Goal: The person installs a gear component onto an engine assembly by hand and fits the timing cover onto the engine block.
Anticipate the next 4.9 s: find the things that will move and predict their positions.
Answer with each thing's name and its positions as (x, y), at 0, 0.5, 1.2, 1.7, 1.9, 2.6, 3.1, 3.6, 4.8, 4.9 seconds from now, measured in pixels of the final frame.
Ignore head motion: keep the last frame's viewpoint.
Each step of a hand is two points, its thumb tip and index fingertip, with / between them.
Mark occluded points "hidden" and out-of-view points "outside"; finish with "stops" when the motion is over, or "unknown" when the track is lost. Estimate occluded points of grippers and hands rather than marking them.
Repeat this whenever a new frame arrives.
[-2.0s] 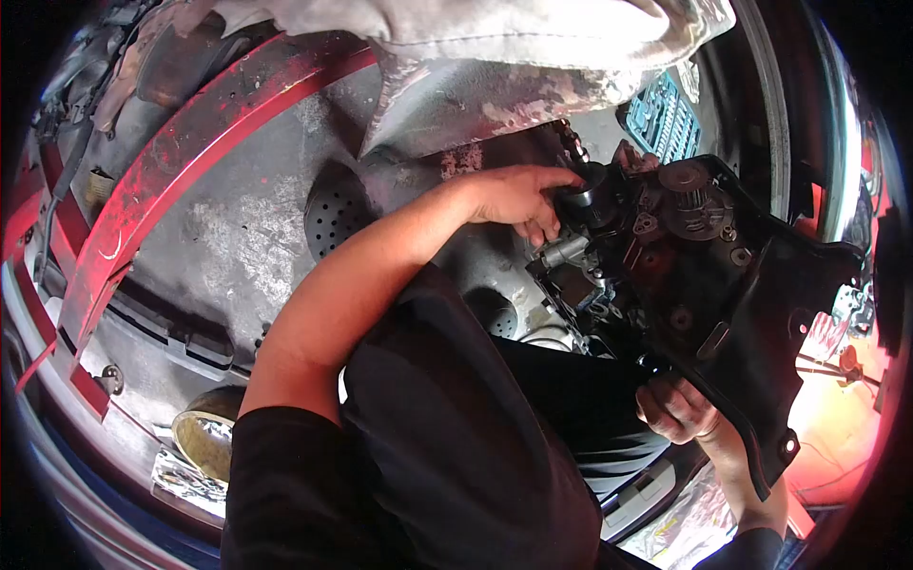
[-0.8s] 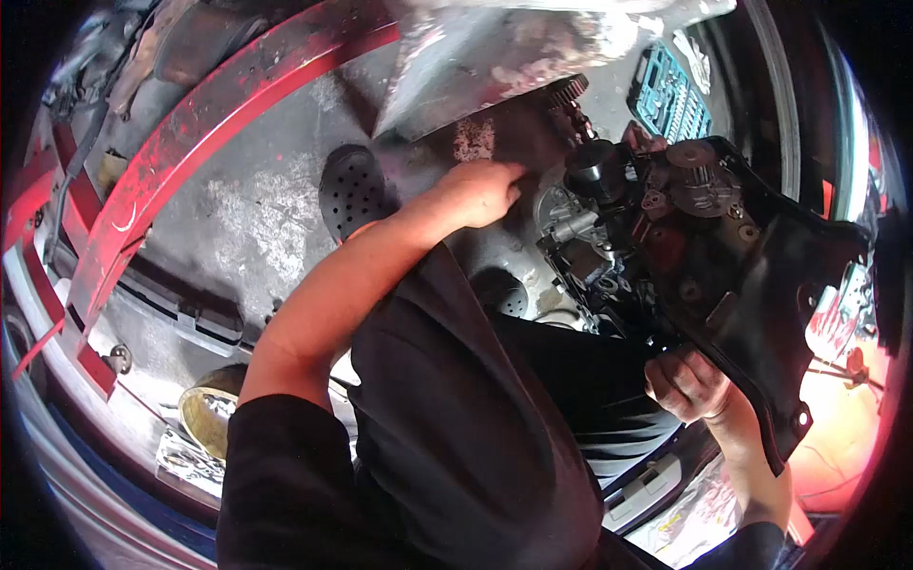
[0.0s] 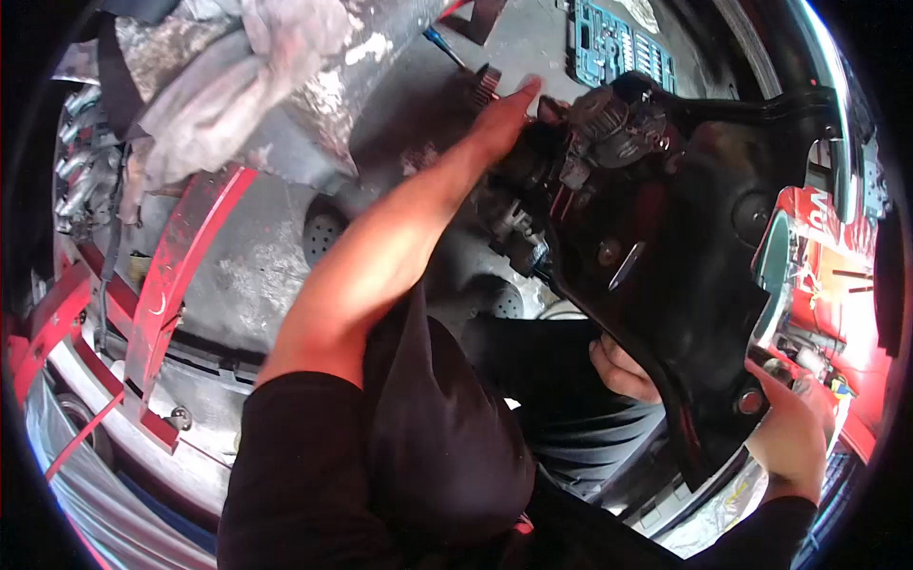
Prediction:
engine block with black timing cover: (642, 228) (641, 240) (662, 249) (656, 224) (653, 227) (667, 224) (650, 240) (640, 235) (654, 224) (648, 223)
left hand: (516, 71)/(520, 84) (533, 121)/(515, 146) (513, 123)/(493, 139) (523, 114)/(511, 123) (527, 112)/(501, 132) (543, 101)/(517, 108) (533, 128)/(504, 134) (534, 136)/(507, 143) (511, 87)/(515, 98) (495, 116)/(496, 123)
right hand: (625, 369)/(611, 347) (626, 381)/(613, 347) (623, 370)/(638, 372) (609, 370)/(611, 340) (614, 367)/(610, 327) (629, 338)/(611, 347) (610, 360)/(631, 361) (618, 374)/(626, 352) (626, 344)/(614, 350) (625, 344)/(612, 350)

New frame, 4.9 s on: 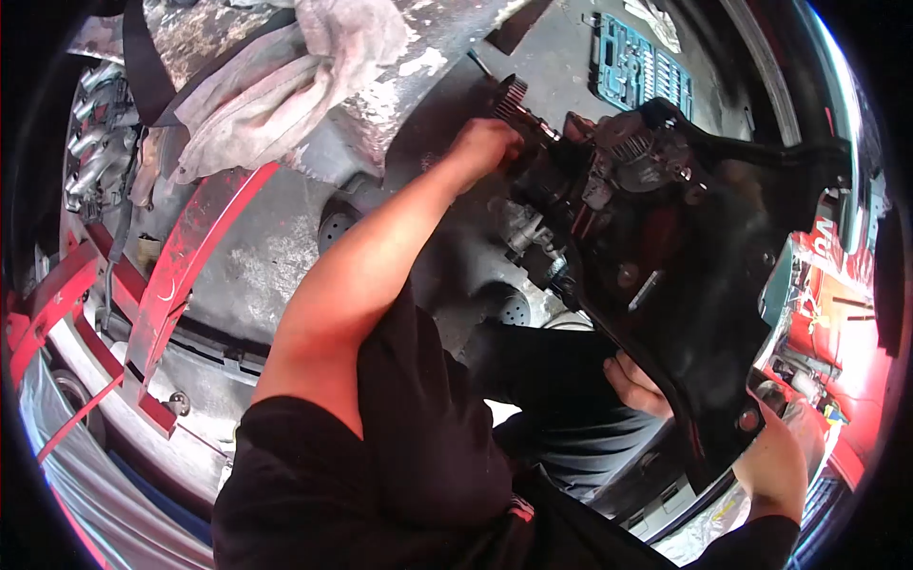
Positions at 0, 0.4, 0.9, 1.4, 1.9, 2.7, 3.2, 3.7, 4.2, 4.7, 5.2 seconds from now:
black round crankshaft gear: (536, 174) (540, 173) (539, 171) (535, 173) (541, 170) (543, 171) (540, 174) (556, 175) stops
engine block with black timing cover: (663, 249) (624, 234) (597, 243) (599, 243) (600, 239) (610, 236) (633, 234) (664, 242) (673, 251) (670, 244) (659, 241)
left hand: (521, 129)/(521, 135) (516, 157)/(521, 158) (489, 192)/(520, 175) (497, 201)/(521, 174) (503, 189)/(522, 175) (511, 163)/(521, 168) (516, 162)/(518, 172) (555, 102)/(535, 89) (560, 149)/(529, 151) (556, 148)/(527, 148) (558, 146)/(534, 143)
right hand: (633, 361)/(621, 366) (617, 360)/(606, 365) (619, 356)/(606, 360) (621, 368)/(614, 359) (623, 377)/(608, 368) (623, 359)/(607, 362) (631, 370)/(616, 364) (629, 366)/(622, 358) (636, 360)/(618, 354) (634, 364)/(619, 357) (630, 369)/(616, 365)

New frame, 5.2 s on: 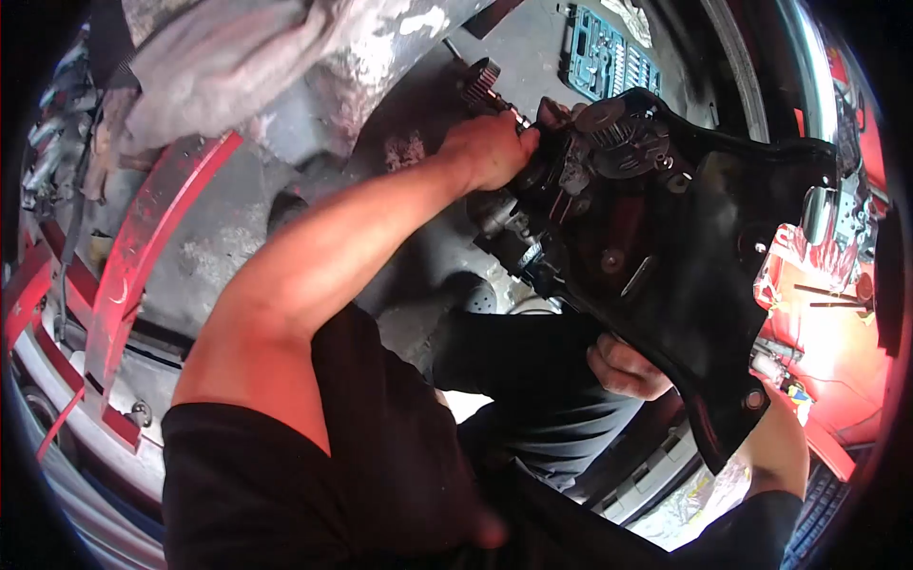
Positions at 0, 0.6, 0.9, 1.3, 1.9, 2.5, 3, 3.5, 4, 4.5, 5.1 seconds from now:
black round crankshaft gear: (532, 161) (532, 159) (526, 157) (523, 158) (521, 161) (521, 157) (513, 163) (510, 158) (516, 160) (525, 147) (517, 158)
engine block with black timing cover: (642, 228) (637, 228) (641, 225) (646, 231) (649, 231) (654, 241) (657, 275) (672, 264) (661, 264) (657, 264) (637, 259)
left hand: (536, 130)/(508, 126) (545, 75)/(528, 79) (543, 78)/(508, 80) (536, 131)/(513, 132) (535, 125)/(512, 126) (557, 84)/(530, 64) (542, 135)/(510, 131) (530, 126)/(503, 120) (532, 140)/(501, 135) (565, 84)/(536, 66) (537, 126)/(498, 121)
right hand: (614, 356)/(601, 352) (618, 344)/(606, 347) (618, 346)/(604, 348) (618, 350)/(605, 347) (616, 349)/(604, 340) (622, 348)/(610, 329) (619, 368)/(622, 362) (624, 370)/(626, 360) (625, 373)/(636, 369) (621, 374)/(634, 371) (612, 367)/(632, 359)

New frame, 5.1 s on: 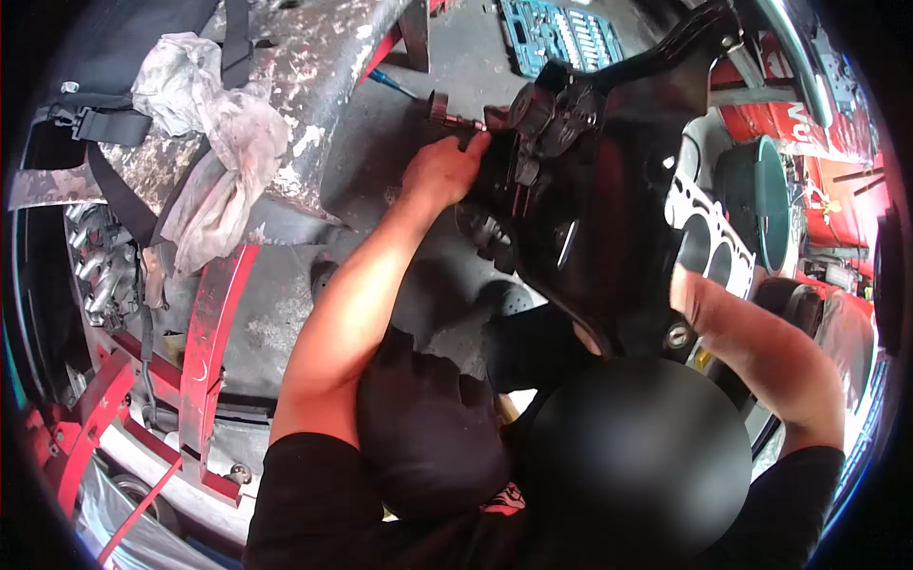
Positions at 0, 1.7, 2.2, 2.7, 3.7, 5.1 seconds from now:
engine block with black timing cover: (606, 221) (598, 203) (608, 215) (598, 201) (639, 233) (602, 205)
left hand: (480, 138)/(454, 145) (481, 104)/(458, 111) (480, 142)/(462, 150) (468, 96)/(471, 109) (486, 140)/(469, 156) (461, 104)/(458, 112)
right hand: (616, 333)/(633, 319) (598, 290)/(580, 277) (601, 319)/(606, 315) (602, 331)/(584, 303) (613, 330)/(610, 325) (613, 325)/(619, 322)

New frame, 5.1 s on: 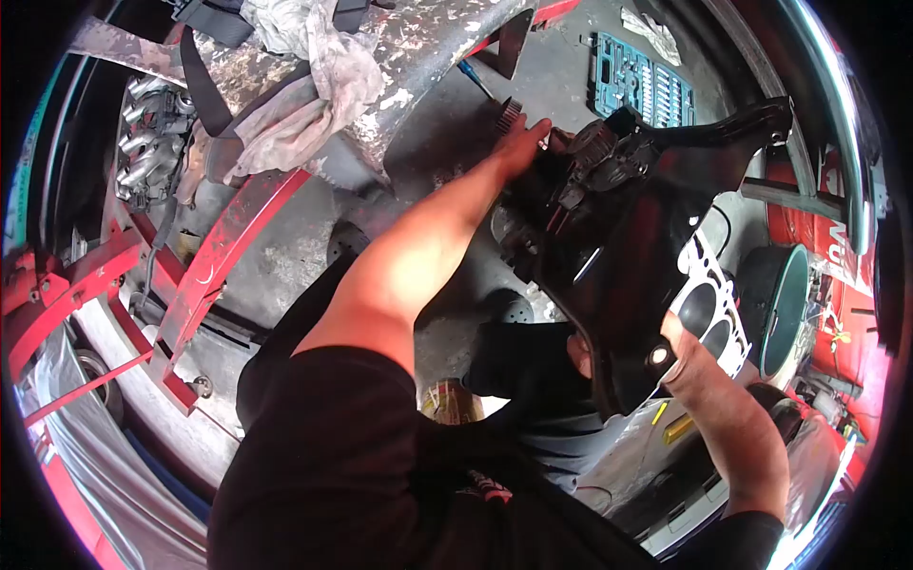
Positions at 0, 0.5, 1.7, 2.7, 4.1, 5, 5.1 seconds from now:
black round crankshaft gear: (528, 177) (526, 175) (530, 182) (471, 324) stops
engine block with black timing cover: (628, 249) (624, 239) (631, 253) (623, 253) (680, 340) (653, 312) (650, 319)
left hand: (533, 119)/(527, 125) (539, 99)/(532, 111) (544, 161)/(522, 166) (462, 196)/(484, 184) (584, 295)/(617, 256) (595, 289)/(560, 289) (594, 316)/(556, 318)
right hand: (601, 361)/(608, 360) (603, 354)/(584, 330) (596, 352)/(589, 335) (599, 345)/(587, 335) (718, 409)/(715, 402) (678, 386)/(679, 386) (684, 383)/(683, 383)

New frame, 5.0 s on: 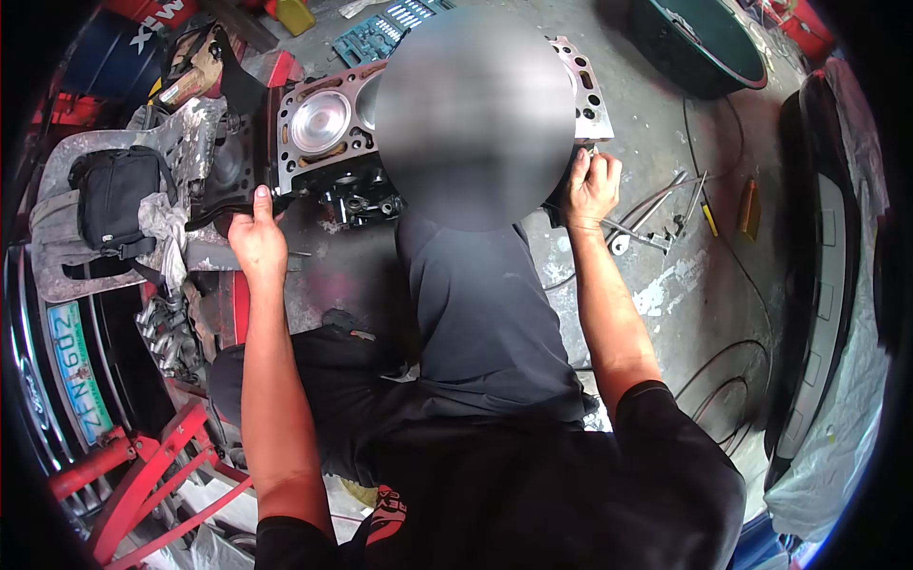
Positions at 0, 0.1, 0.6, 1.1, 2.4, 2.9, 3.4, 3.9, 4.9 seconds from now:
engine block with black timing cover: (414, 135) (412, 142) (437, 131) (398, 171) (358, 237) (358, 237) (358, 237) (446, 129) (432, 152)
left hand: (261, 186)/(275, 204) (267, 196)/(280, 218) (302, 269)/(317, 302) (370, 328)/(356, 317) (432, 419)/(434, 425) (450, 425)/(450, 429) (390, 470)/(390, 474) (341, 350)/(323, 338) (417, 321)/(384, 308)
right hand: (578, 151)/(588, 151) (579, 142)/(589, 144) (576, 110)/(584, 115) (564, 77)/(577, 71) (473, 365)/(474, 351) (493, 384)/(499, 361) (471, 361)/(463, 342) (577, 99)/(591, 78) (564, 86)/(578, 76)

